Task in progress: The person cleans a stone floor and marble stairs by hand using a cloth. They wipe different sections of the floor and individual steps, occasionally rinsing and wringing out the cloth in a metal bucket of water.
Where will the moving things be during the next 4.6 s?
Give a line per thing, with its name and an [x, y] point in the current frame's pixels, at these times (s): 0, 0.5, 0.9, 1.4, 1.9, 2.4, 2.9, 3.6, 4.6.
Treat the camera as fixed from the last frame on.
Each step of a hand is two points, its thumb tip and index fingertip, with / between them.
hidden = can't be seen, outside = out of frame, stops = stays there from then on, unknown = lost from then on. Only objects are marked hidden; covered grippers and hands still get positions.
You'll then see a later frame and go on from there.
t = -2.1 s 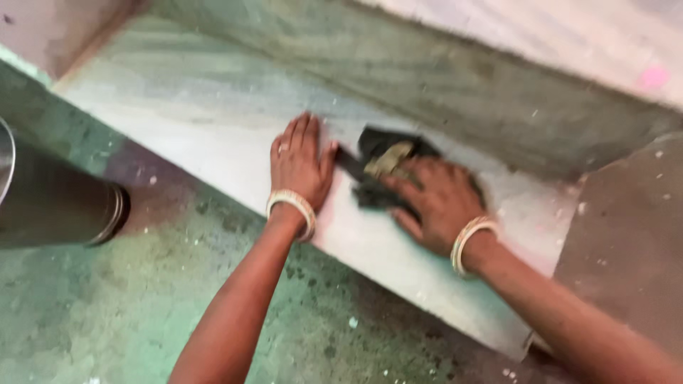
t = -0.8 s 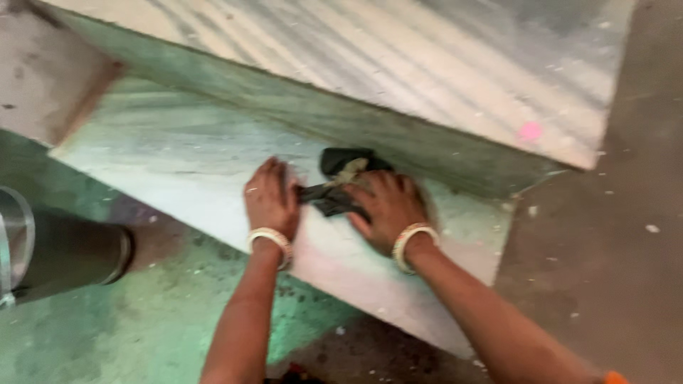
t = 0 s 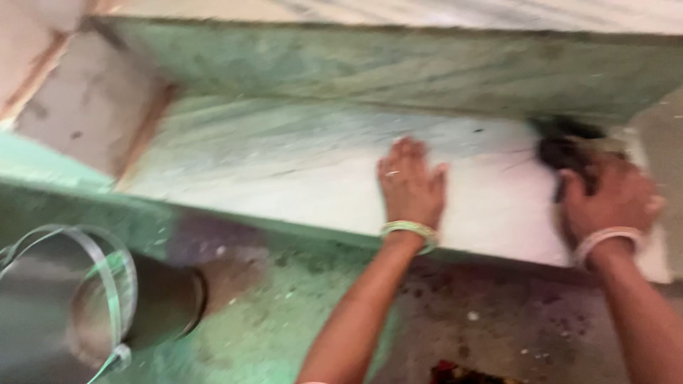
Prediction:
black and tan cleaning cloth: [576, 149] [379, 125] [460, 116] [423, 123] [590, 110] [354, 126] [598, 120] [313, 161] [207, 94]
left hand: [443, 165]/[415, 142] [323, 145]/[308, 134] [308, 141]/[297, 130] [313, 136]/[303, 128] [315, 128]/[310, 126] [309, 129]/[303, 123] [315, 137]/[286, 117] [273, 135]/[254, 125] [219, 131]/[190, 126]
right hand: [562, 178]/[592, 167] [369, 157]/[372, 138] [464, 143]/[473, 120] [417, 154]/[421, 138] [584, 139]/[613, 114] [355, 162]/[352, 135] [584, 145]/[617, 127] [336, 192]/[325, 164] [222, 111]/[214, 89]

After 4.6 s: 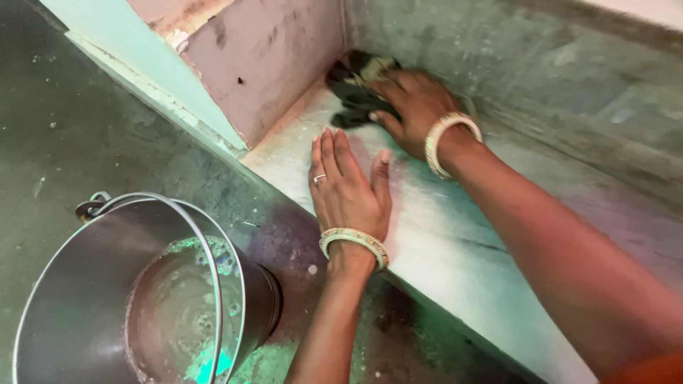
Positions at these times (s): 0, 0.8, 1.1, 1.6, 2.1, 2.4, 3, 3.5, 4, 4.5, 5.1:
black and tan cleaning cloth: [363, 87] [380, 199] [562, 267] outside [597, 209] outside [592, 292] outside outside [604, 363] [155, 350]
steel bucket with handle: [147, 301] [147, 301] [147, 301] [147, 301] [147, 301] [147, 301] [147, 301] [147, 301] [147, 301] [147, 301] [224, 293]
left hand: [385, 153]/[336, 130] [411, 249]/[374, 194] [511, 250]/[465, 202] [576, 263]/[524, 208] [535, 213]/[494, 168] [534, 209]/[490, 164] [519, 210]/[485, 170] [519, 216]/[480, 179] outside/[651, 311] [553, 347]/[526, 322] [147, 303]/[127, 308]
right hand: [377, 117]/[375, 83] [389, 253]/[370, 217] [594, 332]/[589, 281] outside [637, 265]/[615, 214] outside [575, 354]/[593, 304] outside outside [669, 339]/[603, 303] [117, 319]/[105, 265]

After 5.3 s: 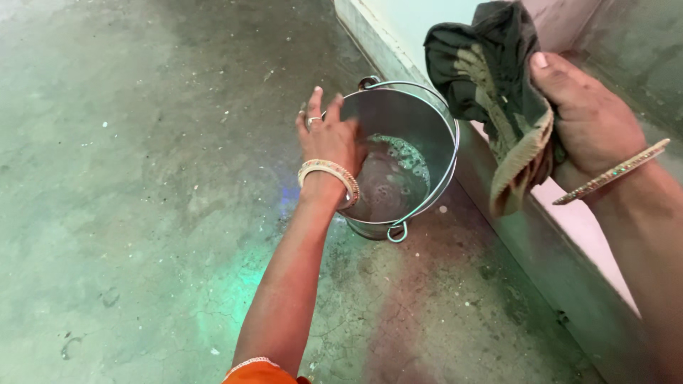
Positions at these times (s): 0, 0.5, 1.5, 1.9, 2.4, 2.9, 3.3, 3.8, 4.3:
black and tan cleaning cloth: [499, 101] [455, 112] [496, 298] [489, 293] [515, 222] [463, 296] [478, 275] [467, 250] [503, 246]
steel bucket with handle: [391, 160] [383, 160] [507, 269] [502, 265] stops
left hand: [365, 145]/[354, 144] [343, 141]/[312, 102] [425, 230]/[418, 202] [489, 231]/[477, 197] [456, 180]/[463, 183] [460, 178]/[464, 178] [461, 184]/[469, 189] [471, 188]/[466, 190] [470, 183]/[484, 203]
right hand: [540, 60]/[502, 60] [485, 73]/[454, 67] [445, 259]/[437, 251] [443, 267]/[438, 248] [521, 224]/[522, 195] [442, 286]/[425, 253] [464, 275]/[446, 244] [471, 270]/[457, 238] [532, 235]/[518, 206]

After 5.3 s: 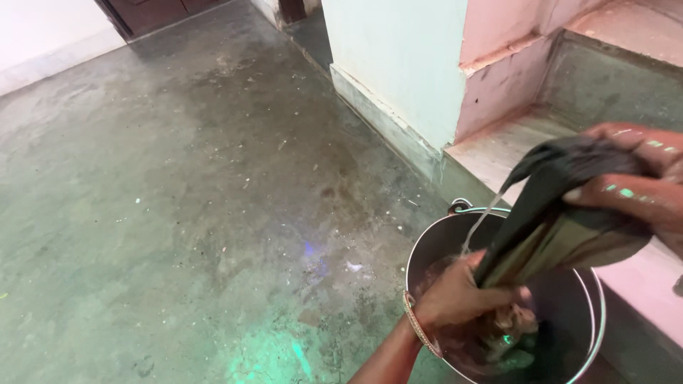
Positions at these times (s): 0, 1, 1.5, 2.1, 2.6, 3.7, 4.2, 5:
black and tan cleaning cloth: [550, 229] [481, 254] [476, 256] [493, 270] [473, 251] [453, 292] [496, 252] [471, 227]
left hand: [523, 299]/[525, 281] [469, 240]/[480, 221] [439, 244]/[453, 245] [469, 222]/[477, 231] [496, 242]/[475, 238] [453, 213]/[477, 235] [523, 245]/[504, 229] [561, 310]/[566, 303]
right hand: [569, 202]/[559, 172] [508, 230]/[493, 225] [466, 238]/[485, 226] [467, 263]/[479, 254] [496, 232]/[488, 239] [417, 310]/[440, 301] [517, 217]/[499, 211] [454, 251]/[455, 258]

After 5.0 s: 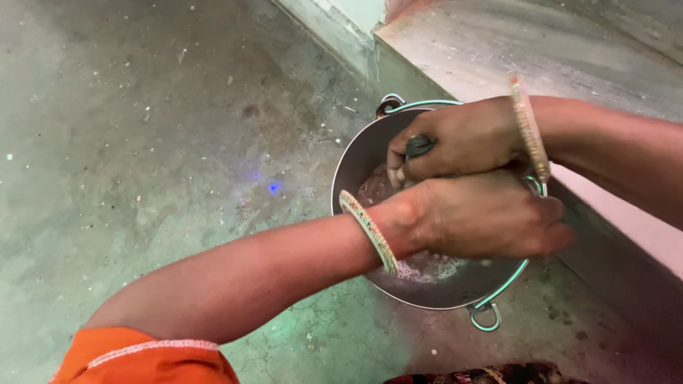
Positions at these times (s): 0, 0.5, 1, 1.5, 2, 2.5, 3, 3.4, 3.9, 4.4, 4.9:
black and tan cleaning cloth: [425, 149] [396, 165] [422, 146] [376, 204] [317, 240] [123, 369] [43, 276] [312, 128] [352, 185] [361, 170] [364, 162]
steel bucket with handle: [432, 209] [432, 209] [432, 209] [439, 198] [372, 234] [173, 346] [82, 378] stops
left hand: [533, 236]/[540, 227] [479, 232]/[467, 222] [493, 220]/[494, 202] [379, 149]/[326, 118] [319, 190]/[306, 163] [103, 313]/[103, 295] [59, 193]/[51, 173] [300, 71]/[288, 70] [346, 147]/[337, 148] [335, 139]/[326, 140] [339, 161]/[331, 158]
right hand: [405, 185]/[408, 191] [394, 175]/[386, 167] [399, 131]/[406, 129] [494, 157]/[529, 109] [447, 229]/[438, 201] [222, 358]/[254, 283] [128, 333]/[164, 246] [319, 136]/[335, 130] [373, 118]/[375, 119] [377, 106]/[383, 108] [58, 263]/[68, 255]

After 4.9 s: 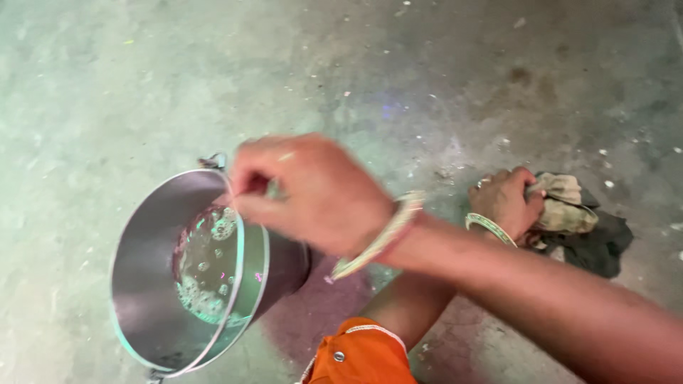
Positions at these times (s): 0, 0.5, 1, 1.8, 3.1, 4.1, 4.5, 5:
black and tan cleaning cloth: [571, 222] [551, 240] [545, 232] [489, 201] [552, 177] outside [616, 120] [554, 153]
left hand: [538, 197]/[528, 185] [525, 207]/[511, 185] [533, 184]/[522, 186] [445, 163]/[435, 164] [459, 175]/[440, 161] [571, 231]/[562, 192] [524, 115]/[516, 87] [509, 170]/[489, 139]
right hand: [236, 203]/[247, 195] [417, 100]/[436, 102] [549, 212]/[552, 187] [497, 192]/[492, 176] [663, 112]/[648, 103] outside outside [581, 164]/[626, 123]

